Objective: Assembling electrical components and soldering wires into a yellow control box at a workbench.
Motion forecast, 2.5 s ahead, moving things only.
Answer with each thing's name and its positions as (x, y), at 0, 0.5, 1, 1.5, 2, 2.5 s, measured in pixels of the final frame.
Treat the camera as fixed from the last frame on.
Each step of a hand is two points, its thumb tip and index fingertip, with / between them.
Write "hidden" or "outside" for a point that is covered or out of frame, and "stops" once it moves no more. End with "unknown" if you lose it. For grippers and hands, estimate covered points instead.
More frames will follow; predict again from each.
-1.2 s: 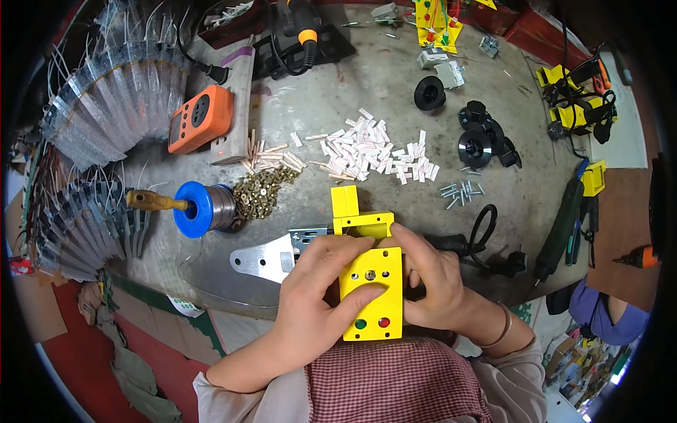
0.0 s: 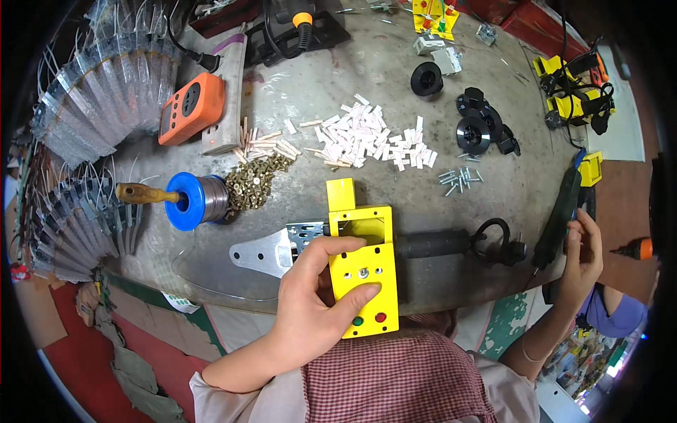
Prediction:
dark green electric screwdriver: (560, 217) (561, 211) (576, 217) (359, 77) (359, 79) (373, 350)
yellow control box cover with red and green lights: (366, 291) (367, 291) (379, 286) (384, 287) (385, 287) (380, 289)
left hand: (374, 288)/(359, 248) (374, 288)/(357, 250) (379, 277)/(365, 236) (391, 278)/(371, 234) (390, 279)/(372, 237) (387, 283)/(368, 241)
right hand: (573, 232)/(580, 214) (556, 218)/(575, 198) unknown

